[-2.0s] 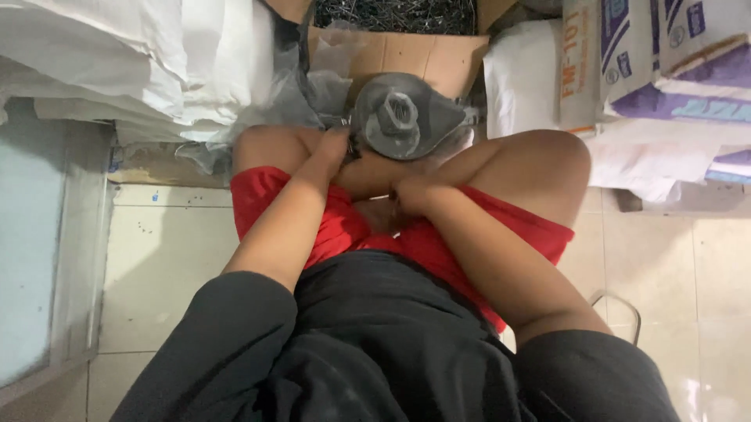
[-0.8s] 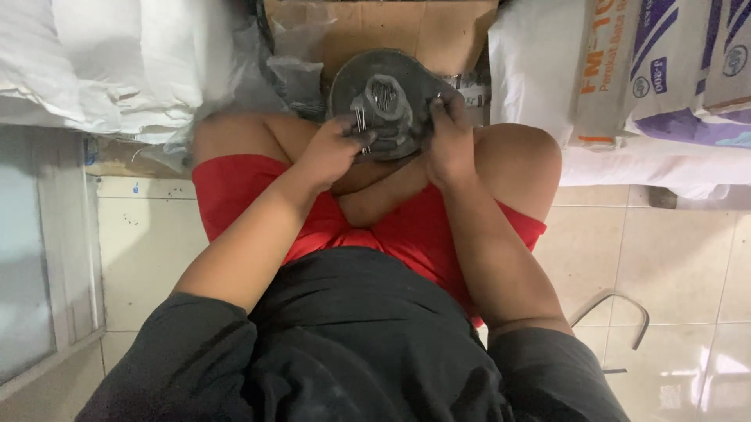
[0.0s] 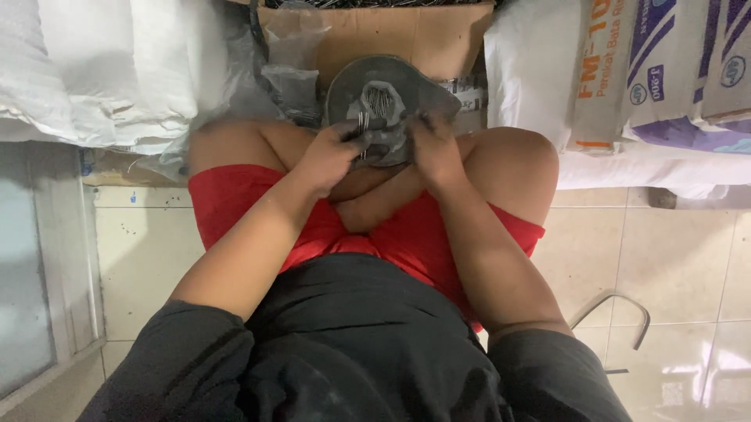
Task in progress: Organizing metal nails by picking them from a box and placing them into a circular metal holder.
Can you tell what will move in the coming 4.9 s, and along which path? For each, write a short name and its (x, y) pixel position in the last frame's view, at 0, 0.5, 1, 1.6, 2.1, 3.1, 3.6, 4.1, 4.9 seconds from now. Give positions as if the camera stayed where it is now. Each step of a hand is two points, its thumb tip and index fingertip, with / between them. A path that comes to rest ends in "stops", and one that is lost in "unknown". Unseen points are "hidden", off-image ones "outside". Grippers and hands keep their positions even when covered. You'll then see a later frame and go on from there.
small clear plastic bag: (380, 105) (380, 105) (382, 108) (376, 110) (377, 105) (371, 122) (374, 118) (372, 116) (383, 128)
bunch of metal nails: (363, 132) (356, 114) (369, 89) (371, 91) (363, 88) (361, 110) (361, 109) (360, 92) (374, 112)
left hand: (381, 137)/(381, 137) (364, 122)/(369, 120) (362, 97)/(354, 105) (359, 92)/(355, 102) (354, 103)/(364, 108) (367, 107)/(365, 110) (359, 95)/(350, 96) (354, 90)/(347, 89) (363, 117)/(352, 116)
right hand: (418, 115)/(406, 124) (432, 87)/(426, 89) (397, 96)/(402, 92) (381, 106)/(389, 100) (383, 94)/(392, 85) (368, 89)/(370, 82) (388, 70)/(383, 72) (376, 95)/(372, 76) (395, 101)/(395, 88)

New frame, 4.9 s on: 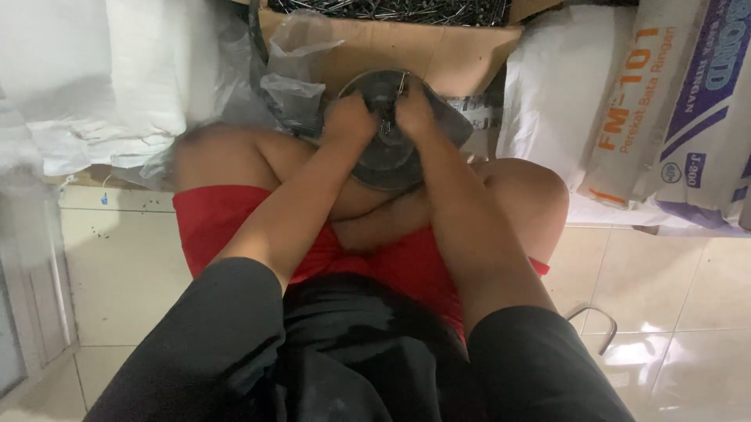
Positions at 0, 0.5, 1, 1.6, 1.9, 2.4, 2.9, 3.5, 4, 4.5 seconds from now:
small clear plastic bag: (388, 124) (382, 120) (383, 120) (386, 110) (386, 109) (386, 113) (385, 114) (386, 117) (378, 112) (378, 112)
left hand: (369, 113)/(357, 109) (369, 101)/(360, 107) (367, 106)/(357, 104) (365, 112)/(357, 120) (360, 106)/(355, 119) (363, 105)/(355, 108) (366, 109)/(350, 100) (360, 115)/(348, 106) (358, 114)/(349, 90) (360, 114)/(347, 85)
right hand: (404, 96)/(404, 80) (392, 114)/(401, 103) (401, 114)/(406, 112) (404, 106)/(413, 104) (407, 105)/(418, 101) (413, 111)/(419, 107) (410, 110)/(418, 109) (416, 101)/(420, 99) outside outside

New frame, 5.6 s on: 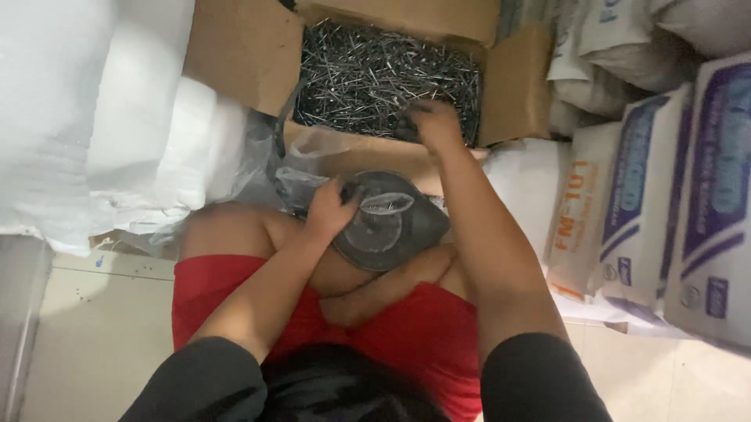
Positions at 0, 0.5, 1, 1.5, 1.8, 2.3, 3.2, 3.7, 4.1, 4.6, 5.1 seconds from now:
bunch of metal nails: (407, 115) (393, 169) (410, 188) (395, 182) (385, 188) (372, 187) (370, 198) (361, 209) (358, 212) (363, 210) (353, 200)
left hand: (362, 192)/(353, 180) (387, 167)/(379, 173) (387, 208)/(388, 198) (379, 192)/(373, 188) (393, 198)/(383, 194) (372, 189)/(369, 187) (374, 193)/(367, 194) (357, 211)/(360, 206) (353, 219)/(357, 219) (361, 213)/(365, 209) (348, 207)/(356, 205)
right hand: (411, 109)/(407, 105) (396, 177)/(392, 169) (414, 185)/(408, 178) (400, 186)/(393, 182) (388, 189)/(382, 185) (394, 196)/(392, 189) (381, 211)/(388, 196) (363, 243)/(370, 180) (361, 218)/(354, 176) (386, 114)/(380, 110) (408, 99)/(408, 87)

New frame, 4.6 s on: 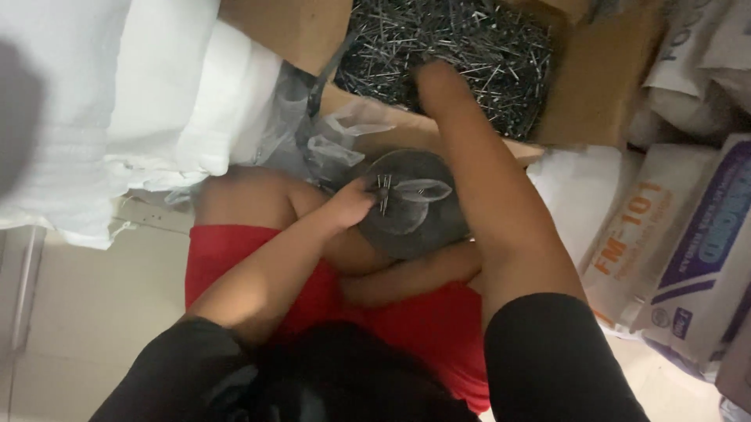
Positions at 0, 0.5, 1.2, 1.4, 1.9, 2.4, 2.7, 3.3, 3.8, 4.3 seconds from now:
bunch of metal nails: (384, 192) (374, 180) (399, 228) (401, 227) (393, 217) (385, 200) (381, 199) (385, 193) (385, 185) (379, 183)
left hand: (381, 195)/(386, 190) (368, 186)/(376, 185) (405, 228)/(410, 233) (405, 234)/(417, 214) (407, 220)/(407, 206) (395, 199)/(396, 193) (385, 203)/(392, 188) (384, 193)/(393, 191) (386, 186)/(394, 182) (381, 179)/(389, 179)
right hand: (425, 88)/(418, 81) (455, 77)/(457, 62) (436, 207)/(434, 192) (432, 224)/(425, 215) (449, 225)/(444, 210) (406, 233)/(408, 228) (390, 238)/(398, 182) (403, 91)/(400, 53) (383, 57)/(388, 56) (430, 69)/(423, 59)

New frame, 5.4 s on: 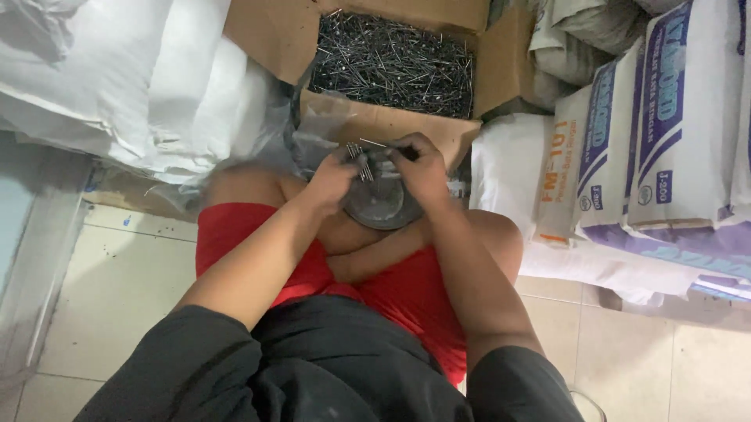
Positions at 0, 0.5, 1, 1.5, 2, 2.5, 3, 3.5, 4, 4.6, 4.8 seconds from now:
bunch of metal nails: (359, 162) (351, 154) (369, 183) (367, 172) (375, 173) (370, 173) (352, 169) (370, 168) (370, 180) stops
few metal nails: hidden hidden hidden hidden hidden (381, 80) (402, 95) (385, 175) (386, 182) stops
left hand: (371, 153)/(373, 159) (360, 144)/(357, 149) (374, 188)/(373, 194) (373, 178)/(373, 184) (377, 183)/(382, 184) (374, 176)/(378, 178) (360, 162)/(362, 162) (385, 170)/(385, 166) (397, 185)/(384, 189) (374, 183)/(373, 187) (382, 191)/(387, 188)
right hand: (393, 153)/(391, 146) (367, 168)/(374, 157) (365, 203)/(363, 162) (397, 102)/(395, 84) (375, 84)/(368, 78) (395, 82)/(389, 68) (420, 87)/(419, 81) (404, 161)/(397, 153) (394, 175)/(398, 164) (400, 176)/(399, 170) (402, 172)/(404, 167)

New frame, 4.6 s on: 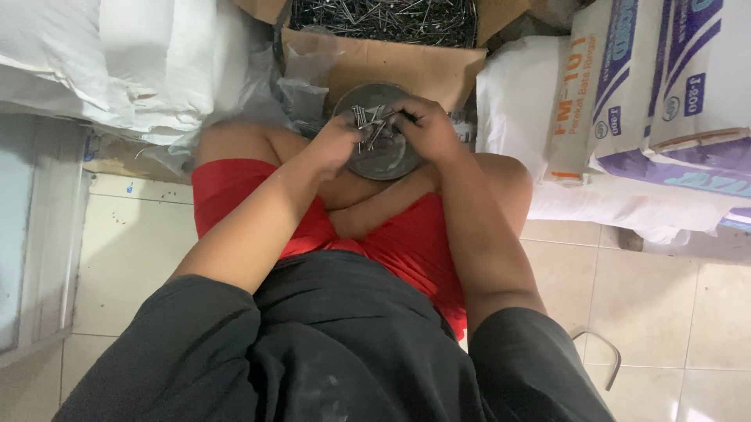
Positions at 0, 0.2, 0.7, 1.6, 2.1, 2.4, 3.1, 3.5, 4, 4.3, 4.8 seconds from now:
bunch of metal nails: (360, 125) (363, 121) (352, 121) (348, 129) (360, 132) (358, 132) (344, 111) (337, 104) (342, 139) (358, 145) (361, 144)
few metal nails: (380, 124) (382, 125) (382, 120) (381, 120) (370, 108) (384, 87) (363, 108) (366, 102) (381, 106) hidden hidden
left hand: (362, 122)/(363, 129) (373, 132)/(379, 131) (376, 121)/(369, 123) (353, 110)/(362, 115) (374, 122)/(372, 136) (365, 125)/(372, 122) (357, 115)/(359, 107) (356, 101)/(355, 111) (343, 117)/(348, 124) (353, 128)/(367, 130) (353, 124)/(364, 132)
right hand: (392, 118)/(391, 111) (394, 113)/(395, 108) (398, 108)/(397, 103) (395, 110)/(393, 105) (384, 115)/(385, 108) (400, 101)/(395, 96) (380, 128)/(375, 133) (381, 115)/(379, 113) (400, 97)/(397, 88) (375, 123)/(370, 107) (391, 133)/(374, 114)

